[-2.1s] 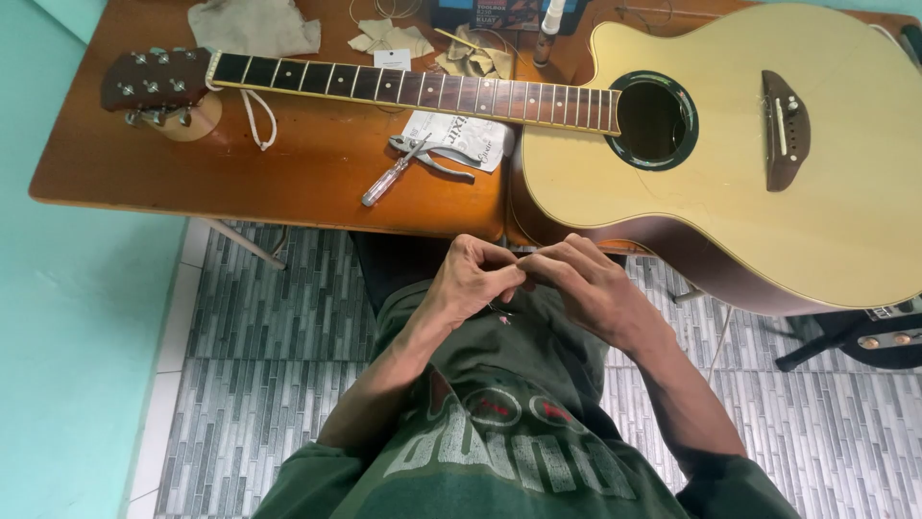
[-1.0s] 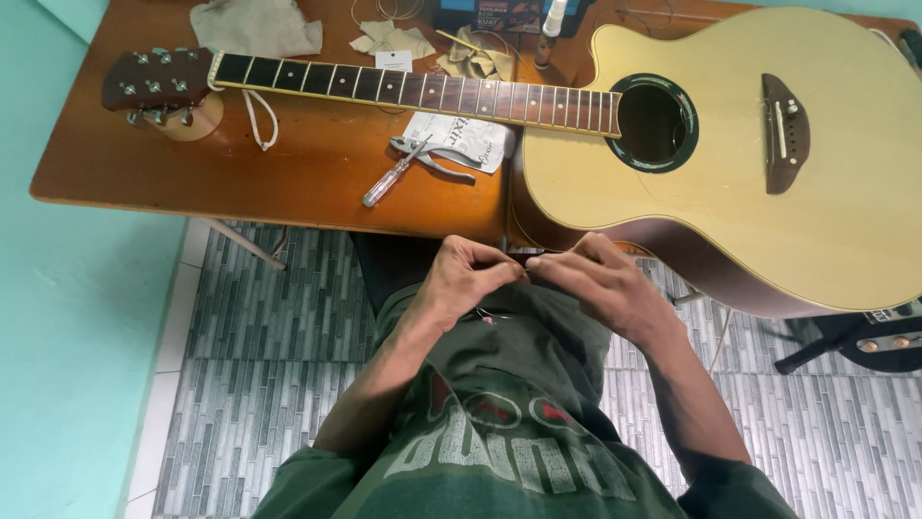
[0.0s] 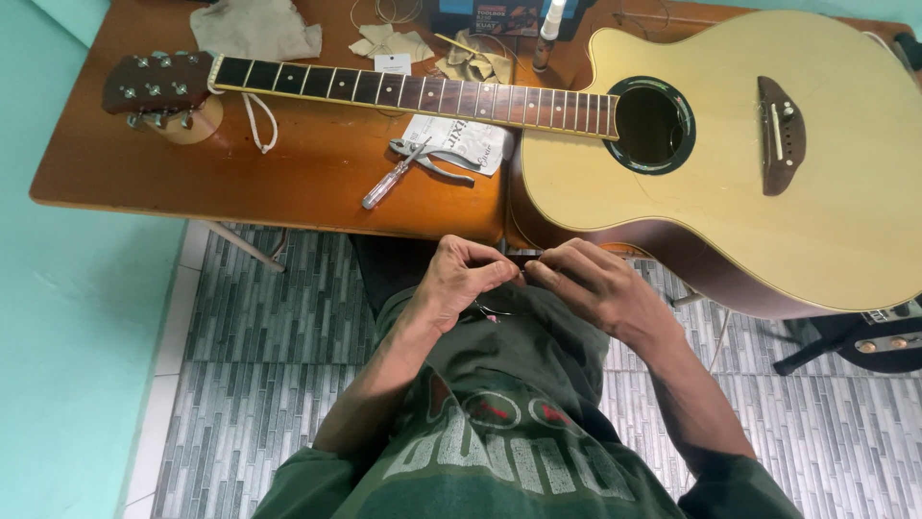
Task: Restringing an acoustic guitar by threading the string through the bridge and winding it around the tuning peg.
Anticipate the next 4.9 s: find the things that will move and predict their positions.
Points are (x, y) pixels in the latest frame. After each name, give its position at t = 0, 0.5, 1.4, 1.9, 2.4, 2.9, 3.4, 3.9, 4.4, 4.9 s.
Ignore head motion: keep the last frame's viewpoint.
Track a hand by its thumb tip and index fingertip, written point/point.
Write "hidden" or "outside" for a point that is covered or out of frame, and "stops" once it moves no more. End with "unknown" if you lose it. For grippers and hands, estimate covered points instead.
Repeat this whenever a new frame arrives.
thin steel guitar string: (511, 288) (517, 282) (534, 285) (537, 285) (533, 283) (539, 295) (547, 289) (550, 288) (510, 189) (508, 140)
coiled guitar string: (504, 296) (512, 288) (538, 292) (542, 289) (539, 289) (544, 299) (553, 291) (575, 313) (751, 246) (731, 112)
left hand: (520, 269)/(528, 270) (515, 248)/(527, 254) (529, 255)/(538, 277) (533, 256)/(529, 260) (533, 254)/(535, 258) (530, 278)/(537, 286) (529, 261)/(550, 290) (548, 275)/(558, 284) (506, 175)/(510, 190) (503, 134)/(508, 140)
right hand: (542, 280)/(531, 275) (554, 249)/(545, 233) (569, 257)/(545, 274) (542, 268)/(584, 201) (550, 269)/(541, 275) (553, 276)/(543, 268) (567, 250)/(555, 271) (583, 302)/(578, 349) (854, 266)/(814, 278) outside

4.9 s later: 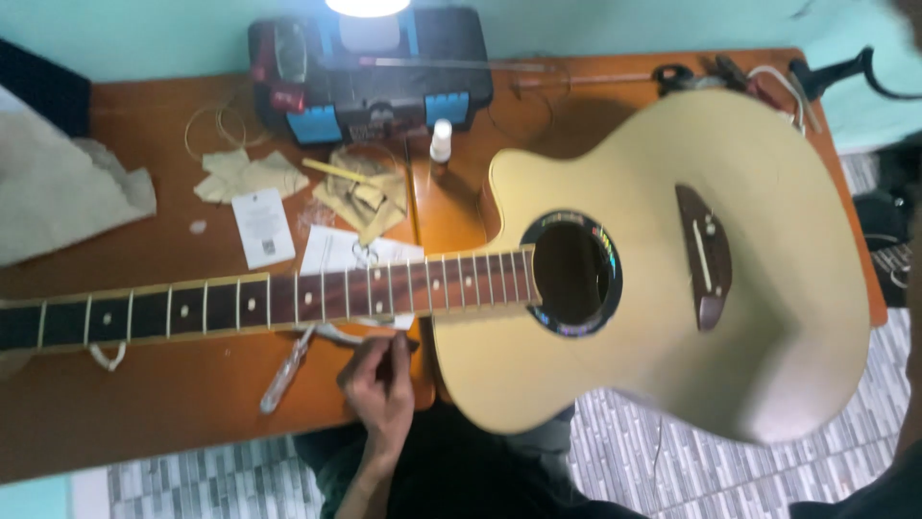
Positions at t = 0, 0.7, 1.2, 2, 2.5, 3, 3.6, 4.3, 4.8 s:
thin steel guitar string: (408, 342) hidden hidden (401, 358) (397, 353) (389, 368) (463, 479) (430, 423) (309, 389)
coiled guitar string: (629, 290) (602, 143) (526, 129) stops
left hand: (400, 340)/(408, 337) (403, 350)/(404, 367) (403, 343)/(410, 357) (397, 353)/(401, 375) (390, 354)/(397, 374) (376, 359)/(392, 373) (456, 454)/(491, 426) (426, 422)/(431, 402) (69, 305)/(40, 314)
right hand: outside/(751, 7) (597, 107)/(600, 132) (634, 104)/(621, 98) (801, 259)/(777, 236) (690, 379)/(690, 358) (674, 308)/(687, 279) outside/(435, 517) (414, 427)/(422, 400) (496, 448)/(486, 445)

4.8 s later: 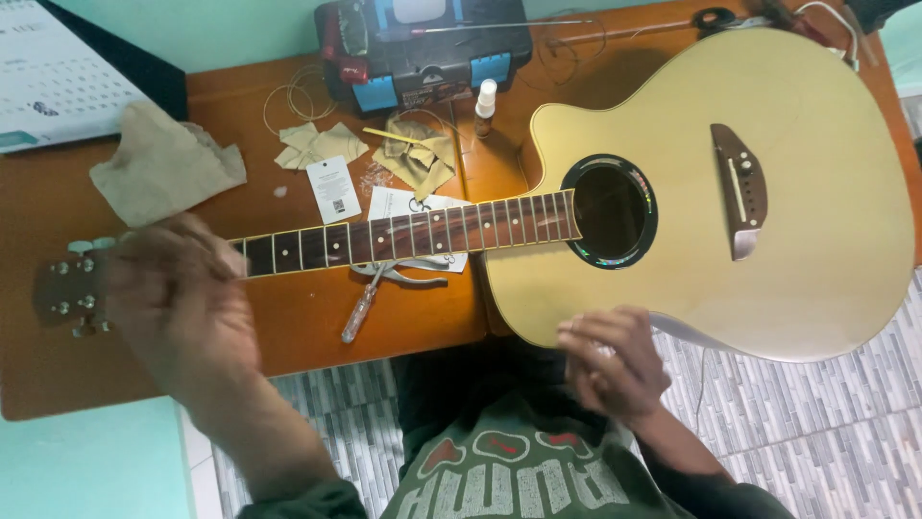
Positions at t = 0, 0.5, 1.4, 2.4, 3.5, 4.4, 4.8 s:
clear-handled screwdriver: (363, 304) (363, 304) (363, 304) (363, 304) hidden (715, 177) (710, 176)
thin steel guitar string: (403, 296) (487, 242) (566, 334) (478, 285) (787, 201) (778, 125) (780, 123)
left hand: (200, 230)/(183, 236) (300, 172)/(330, 160) (561, 297)/(568, 290) (355, 254)/(357, 245) (315, 373)/(330, 337) (715, 184)/(684, 186) (703, 183)/(674, 190)
right hand: (568, 345)/(560, 341) (668, 328)/(655, 320) (593, 395)/(566, 387) (607, 329)/(596, 320) (786, 223)/(789, 200) (760, 174)/(762, 163) (757, 175)/(760, 165)

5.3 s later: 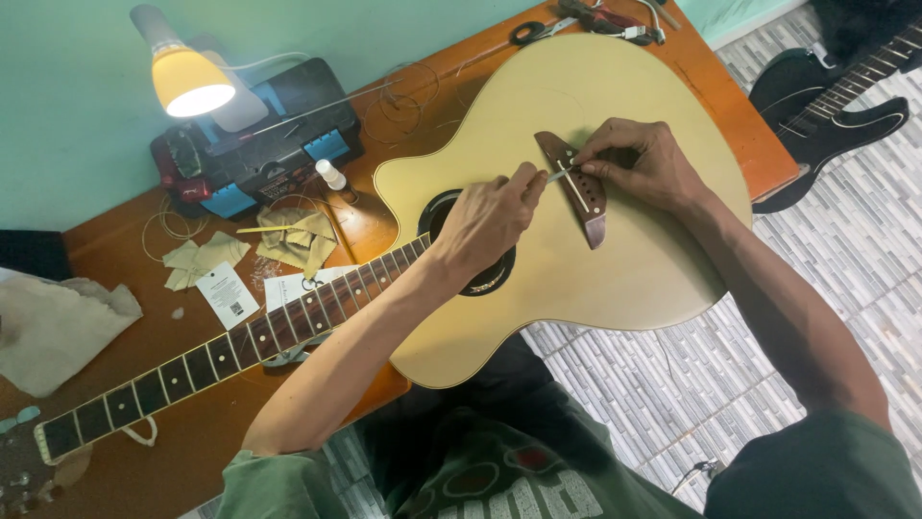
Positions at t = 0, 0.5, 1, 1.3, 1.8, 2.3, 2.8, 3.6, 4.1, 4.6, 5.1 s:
clear-handled screwdriver: (545, 180) (543, 185) (540, 186) (540, 188) (514, 206) (308, 397) (303, 386) (300, 381) (294, 380) (305, 378) (315, 377)
thin steel guitar string: (575, 127) (574, 126) (572, 126) (571, 129) (567, 167) (582, 164) hidden hidden hidden hidden hidden
left hand: (523, 200)/(535, 184) (533, 199)/(536, 191) (527, 201)/(525, 201) (526, 208)/(530, 194) (506, 212)/(510, 212) (312, 406)/(305, 393) (312, 389)/(302, 374) (311, 380)/(299, 365) (300, 385)/(289, 371) (288, 409)/(266, 393) (290, 413)/(275, 395)
right hand: (578, 171)/(577, 162) (579, 171)/(577, 162) (575, 171)/(575, 165) (577, 172)/(579, 163) (574, 178)/(576, 162) (584, 160)/(589, 165) (626, 136)/(614, 134) (494, 91)/(472, 84) (298, 77)/(313, 95) (374, 74)/(364, 61) (587, 163)/(591, 138)

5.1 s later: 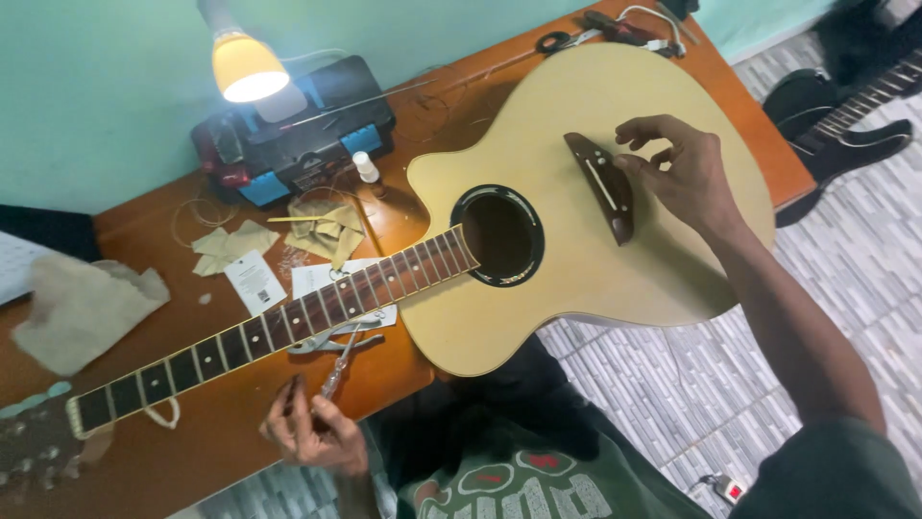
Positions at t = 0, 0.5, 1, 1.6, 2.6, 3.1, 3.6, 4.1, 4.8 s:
clear-handled screwdriver: (340, 365) (342, 366) (318, 392) stops
thin steel guitar string: hidden hidden hidden hidden hidden (400, 336) (360, 278) (359, 302) (395, 322)
small white bridge pin: (619, 159) (611, 162) (603, 165) (605, 163) (580, 180) (563, 191) stops
left hand: (315, 398)/(300, 381) (334, 392)/(318, 369) (438, 221)/(423, 184) (163, 284)/(146, 286) (293, 464)/(238, 363) (415, 359)/(394, 302) (231, 419)/(265, 384) (292, 327)/(322, 311) (381, 338)/(413, 332)
right hand: (618, 160)/(623, 135) (621, 147)/(611, 138) (610, 163)/(622, 169) (624, 154)/(621, 167) (552, 141)/(553, 179) (400, 355)/(427, 340) (503, 177)/(451, 162) (423, 320)/(423, 323) (394, 277)/(330, 292)

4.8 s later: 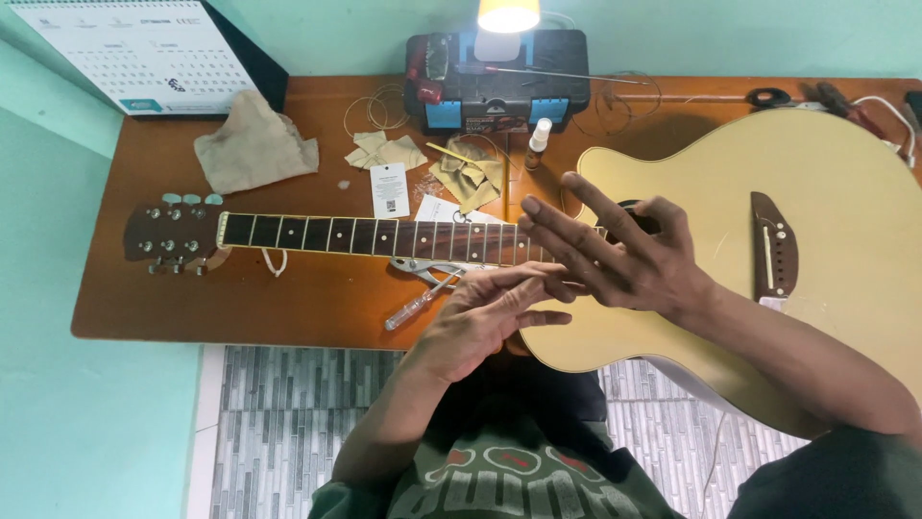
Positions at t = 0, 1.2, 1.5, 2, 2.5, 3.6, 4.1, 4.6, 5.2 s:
thin steel guitar string: (562, 274) (507, 259) (507, 235) (547, 257) (544, 245) (548, 236) (528, 234) (515, 221) (496, 227)
left hand: (535, 282)/(566, 292) (463, 237)/(482, 231) (468, 238)/(495, 241) (520, 262)/(545, 263) (527, 265)/(541, 263) (537, 265)/(538, 241) (493, 233)/(516, 234) (459, 209)/(480, 210) (460, 211)/(480, 199)
right hand: (593, 233)/(520, 218) (552, 263)/(553, 287) (536, 252)/(508, 219) (529, 312)/(494, 212) (561, 219)/(536, 197) (555, 223)/(557, 243) (552, 238)/(556, 156) (552, 225)/(557, 255) (524, 320)/(499, 238)

